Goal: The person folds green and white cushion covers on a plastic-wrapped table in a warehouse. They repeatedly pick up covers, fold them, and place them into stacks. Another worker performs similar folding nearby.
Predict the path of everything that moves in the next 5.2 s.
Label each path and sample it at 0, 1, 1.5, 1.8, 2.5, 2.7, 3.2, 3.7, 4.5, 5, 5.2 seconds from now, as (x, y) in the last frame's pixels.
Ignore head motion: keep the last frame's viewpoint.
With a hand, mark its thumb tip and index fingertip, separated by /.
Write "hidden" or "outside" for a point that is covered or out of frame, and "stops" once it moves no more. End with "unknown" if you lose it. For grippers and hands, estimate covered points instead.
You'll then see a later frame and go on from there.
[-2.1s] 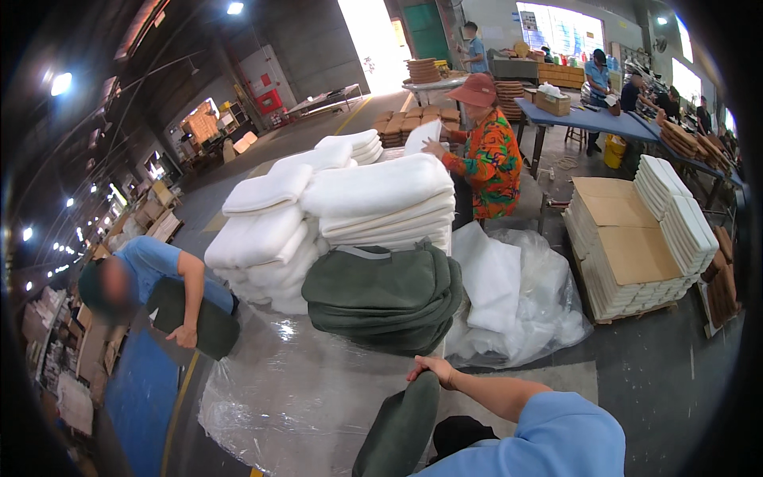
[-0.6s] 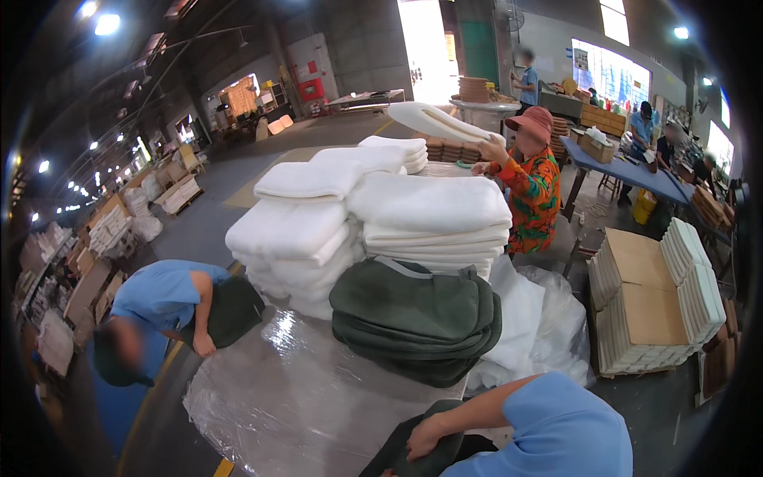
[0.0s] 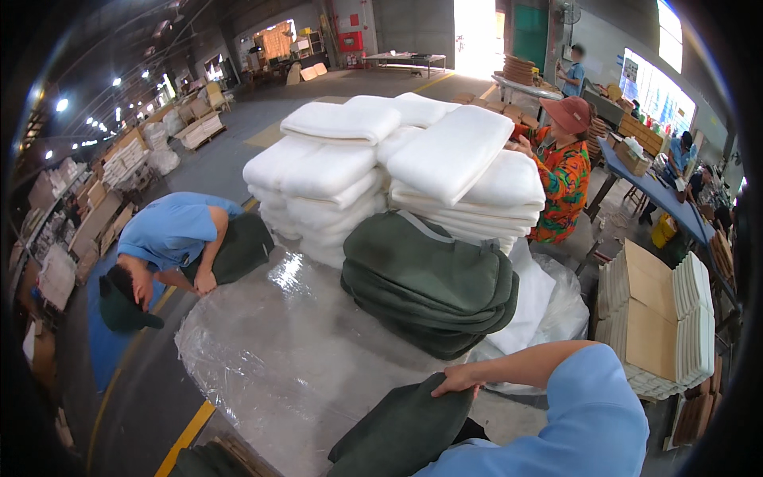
green fabric-covered cushion: (403, 432) (409, 426) (405, 424) (408, 424) (356, 395) (345, 399) (353, 390) (373, 387) (382, 388) (379, 392) (374, 390)
left hand: (333, 472)/(327, 469) (331, 464)/(325, 460) (373, 462)/(362, 449) (354, 461)/(346, 451) (330, 467)/(320, 459) outside/(323, 471) (358, 421)/(358, 424) (349, 334)/(345, 325) (360, 313)/(368, 308) (347, 324)/(355, 329) (339, 329)/(348, 334)
right hand: (429, 396)/(442, 395) (416, 391)/(418, 376) (410, 434)/(402, 415) (435, 385)/(438, 371) (404, 303)/(395, 316) (384, 293)/(367, 312) (350, 302)/(344, 300) (367, 318)/(363, 309) (366, 322)/(373, 327) (356, 351)/(367, 350) (348, 357)/(361, 355)

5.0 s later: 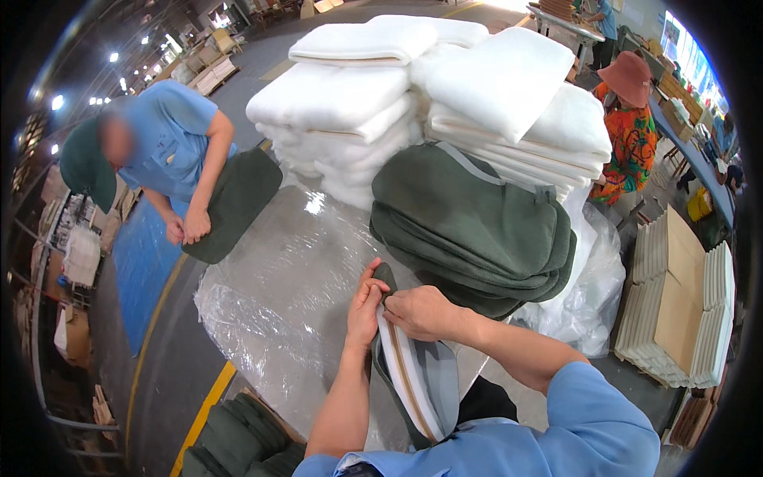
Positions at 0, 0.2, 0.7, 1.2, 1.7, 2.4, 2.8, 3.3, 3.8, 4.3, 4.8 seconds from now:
green fabric-covered cushion: (412, 364) (407, 361) (394, 365) (376, 353) (379, 345) (392, 334) (362, 355) (333, 377) (312, 398) (366, 400) (362, 393)
left hand: (377, 281)/(387, 287) (367, 288)/(378, 293) (355, 295)/(363, 294) (349, 304)/(352, 292) (354, 293)/(361, 287) (370, 279)/(377, 282) (329, 302)/(340, 307) (274, 361)/(291, 365) (229, 413)/(242, 404) (284, 450)/(282, 439) (305, 450)/(288, 437)
right hand: (387, 316)/(400, 313) (378, 323)/(393, 319) (351, 260)/(349, 278) (337, 272)/(341, 277) (345, 267)/(339, 275) (368, 262)/(358, 268) (335, 297)/(327, 299) (360, 386)/(353, 379) (405, 394)/(396, 396) (428, 294)/(409, 310) (414, 301)/(398, 307)

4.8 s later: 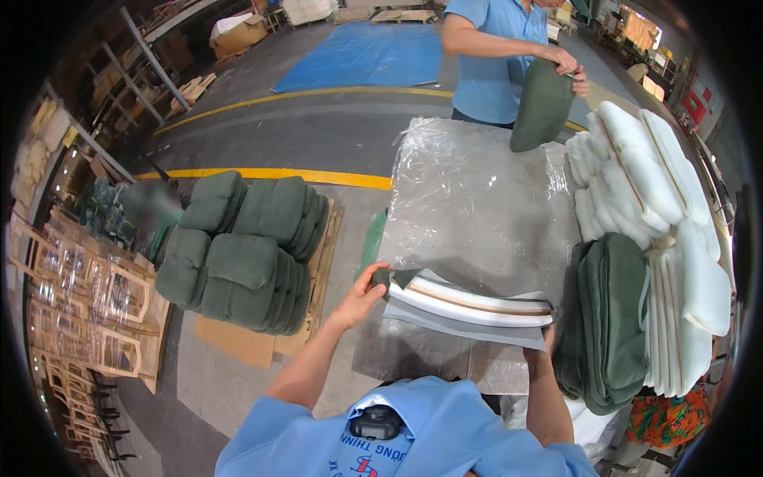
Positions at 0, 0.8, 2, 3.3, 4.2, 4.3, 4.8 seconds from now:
green fabric-covered cushion: (467, 310) (514, 316) (520, 320) (509, 320) (515, 311) (514, 314) (487, 294)
left hand: (387, 285)/(389, 263) (460, 363)/(467, 336) (544, 229)/(543, 233) (519, 268)/(530, 285) (554, 231)/(552, 242) (549, 227)/(546, 239) (416, 204)/(422, 206)
right hand: (550, 312)/(538, 302) (576, 258)/(565, 250) (551, 245)/(548, 241) (549, 265)/(549, 264) (550, 258)/(546, 255) (561, 273)/(558, 263) (543, 369)/(529, 348)

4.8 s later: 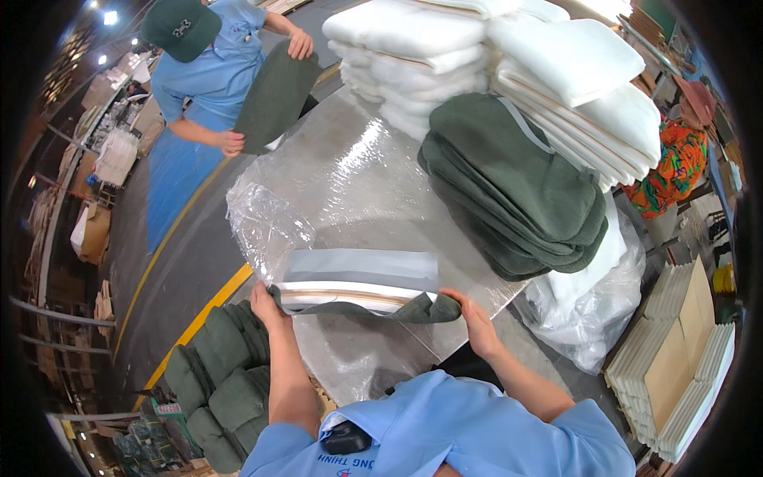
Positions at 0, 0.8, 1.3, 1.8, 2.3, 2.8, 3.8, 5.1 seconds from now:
green fabric-covered cushion: (361, 292) (362, 318) (364, 310) (398, 311) (393, 307) (366, 252) (422, 343) (421, 346)
left hand: (258, 279)/(265, 274) (262, 314)/(275, 314) (255, 311)/(273, 299) (291, 280)/(318, 281) (315, 308)/(324, 300) (305, 250)/(326, 238) (440, 309)/(430, 307) (371, 340)/(363, 342)
right hand: (466, 304)/(443, 293) (456, 303)/(451, 288) (460, 304)/(465, 272) (474, 335)/(482, 303) (403, 328)/(398, 300) (389, 317)/(415, 269) (463, 335)/(459, 329) (451, 277)/(449, 282)

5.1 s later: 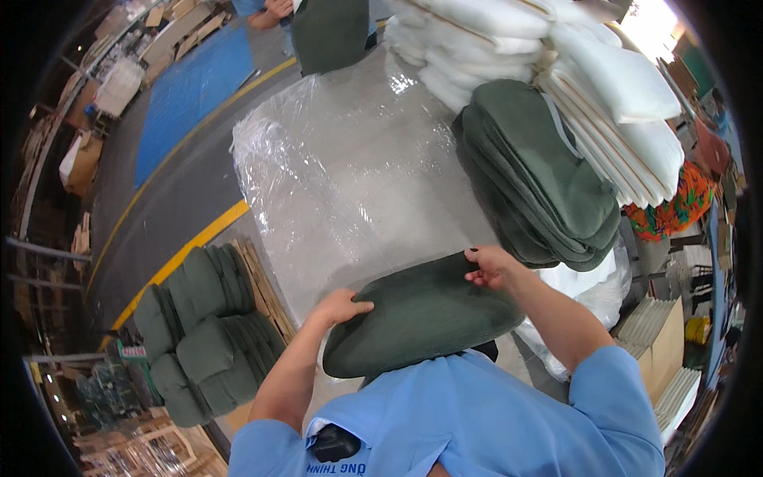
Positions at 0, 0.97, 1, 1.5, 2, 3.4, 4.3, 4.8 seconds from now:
green fabric-covered cushion: (420, 316) (426, 329) (423, 325) (421, 321) (412, 298) (408, 262) (422, 247) (419, 238)
left hand: (369, 302)/(358, 304) (353, 316)/(355, 310) (349, 331)/(356, 324) (318, 336)/(339, 332) (293, 314)/(322, 304) (329, 289)/(328, 287) (428, 271)/(408, 238) (423, 316)/(417, 293)
right hand: (462, 251)/(458, 256) (478, 276)/(472, 272) (488, 288)/(480, 283) (526, 275)/(503, 294) (527, 258)/(499, 257) (365, 307)/(355, 266) (445, 245)/(444, 210) (456, 211)/(461, 188)

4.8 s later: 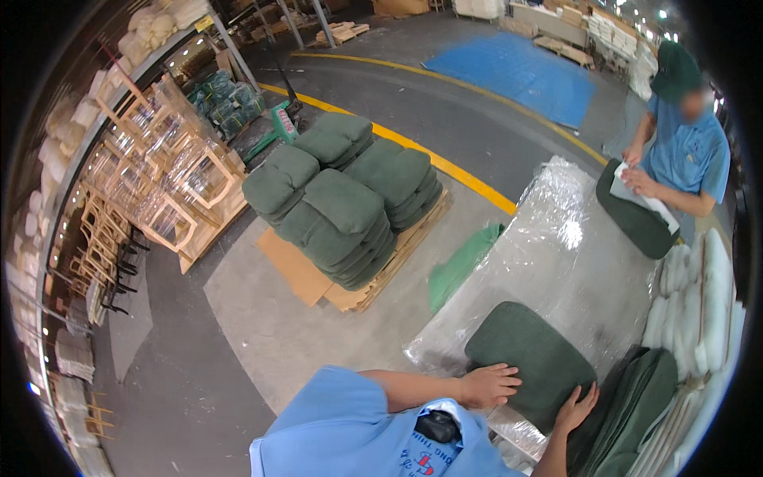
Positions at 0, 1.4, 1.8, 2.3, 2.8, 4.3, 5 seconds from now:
green fabric-covered cushion: (532, 364) (348, 251) (336, 239) (336, 239) (336, 239) hidden hidden
left hand: (503, 403)/(519, 390) (303, 271)/(307, 271) (328, 260)/(329, 276) (324, 251)/(320, 265) (356, 294)/(358, 300) (653, 404)/(652, 397) unknown
right hand: (581, 386)/(596, 381) (480, 312)/(501, 295) (493, 310)/(511, 295) (491, 311)/(509, 298) (455, 321)/(476, 310) outside outside

